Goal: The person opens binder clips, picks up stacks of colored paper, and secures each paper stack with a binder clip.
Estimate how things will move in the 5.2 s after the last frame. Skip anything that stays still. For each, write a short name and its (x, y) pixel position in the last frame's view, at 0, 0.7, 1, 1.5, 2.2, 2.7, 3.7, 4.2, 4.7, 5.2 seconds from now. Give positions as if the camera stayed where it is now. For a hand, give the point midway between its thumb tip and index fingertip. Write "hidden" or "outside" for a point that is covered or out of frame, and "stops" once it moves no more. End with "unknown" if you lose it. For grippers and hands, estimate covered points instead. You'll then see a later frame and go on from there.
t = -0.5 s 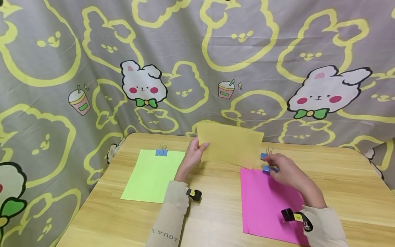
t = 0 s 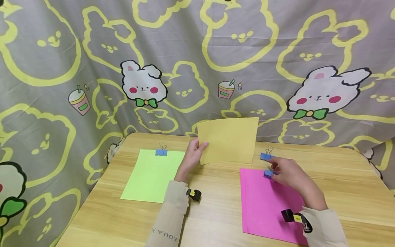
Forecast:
yellow paper stack: (228, 141) (226, 144) (226, 144) (227, 144) (226, 143) (228, 143) (233, 143) (235, 144) (240, 146) (239, 145)
blue binder clip: (268, 174) (268, 173) (265, 174) (265, 177) (269, 161) (271, 151) (271, 146) (269, 148) stops
left hand: (209, 142) (208, 144) (208, 144) (209, 143) (208, 143) (206, 145) (212, 143) (215, 143) (218, 142) (219, 143)
right hand: (272, 172) (269, 166) (270, 172) (269, 176) (273, 163) (281, 152) (284, 148) (283, 149) (282, 149) (279, 150)

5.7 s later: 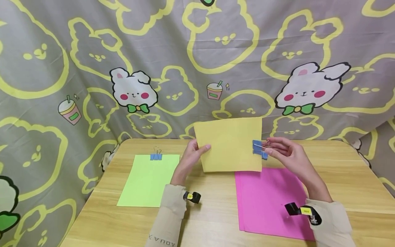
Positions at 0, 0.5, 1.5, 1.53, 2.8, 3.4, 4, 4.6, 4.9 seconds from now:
yellow paper stack: (230, 145) (232, 157) (243, 193) (243, 193) (203, 173) (215, 173) stops
blue binder clip: (257, 147) (257, 151) (251, 164) (250, 165) (208, 148) stops
left hand: (211, 144) (211, 146) (221, 164) (221, 164) (186, 145) (190, 143) (234, 160) (253, 180) (254, 184)
right hand: (268, 146) (269, 146) (253, 154) (252, 155) (267, 150) (263, 154) (258, 152) (265, 156) (269, 154)

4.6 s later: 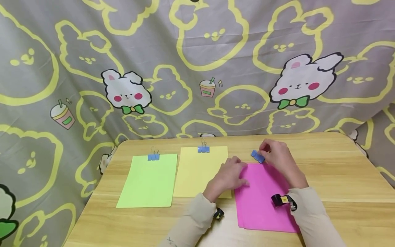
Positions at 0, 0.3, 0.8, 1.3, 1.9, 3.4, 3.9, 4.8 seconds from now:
pink paper stack: (266, 195) (267, 197) (266, 199) (267, 207) (265, 192) (232, 183) (235, 188) (226, 158)
blue binder clip: (258, 156) (261, 157) (261, 157) (268, 160) (279, 142) (276, 191) (276, 191) (280, 162)
left hand: (250, 176) (251, 180) (250, 182) (248, 186) (242, 172) (220, 166) (221, 168) (209, 152)
right hand: (261, 152) (265, 150) (266, 154) (271, 158) (286, 141) (271, 186) (269, 186) (281, 158)

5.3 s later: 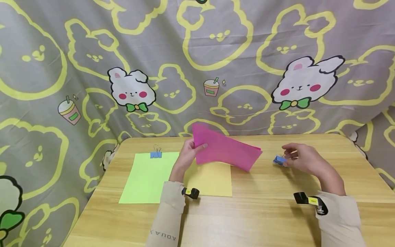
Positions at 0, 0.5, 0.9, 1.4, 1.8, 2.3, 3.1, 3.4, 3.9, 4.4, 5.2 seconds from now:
pink paper stack: (225, 149) (227, 146) (228, 148) (231, 153) (233, 158) (235, 160) (235, 160) (235, 157) (232, 148) (230, 144) (232, 142)
blue binder clip: (280, 161) (279, 163) (277, 162) (276, 160) (276, 161) (275, 162) (274, 158) (273, 155) (270, 152) (267, 146) (272, 143)
left hand: (207, 148) (210, 148) (211, 146) (213, 150) (215, 153) (216, 155) (217, 154) (216, 153) (213, 148) (212, 144) (213, 143)
right hand: (285, 157) (285, 161) (284, 162) (282, 160) (281, 159) (280, 160) (280, 156) (281, 152) (280, 149) (278, 146) (285, 143)

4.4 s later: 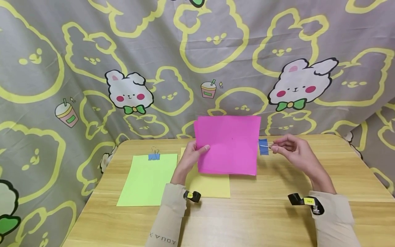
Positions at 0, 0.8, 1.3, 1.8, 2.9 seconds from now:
pink paper stack: (228, 145) (229, 143) (233, 143) (234, 144) (237, 145)
left hand: (209, 146) (211, 144) (214, 145) (215, 146) (219, 150)

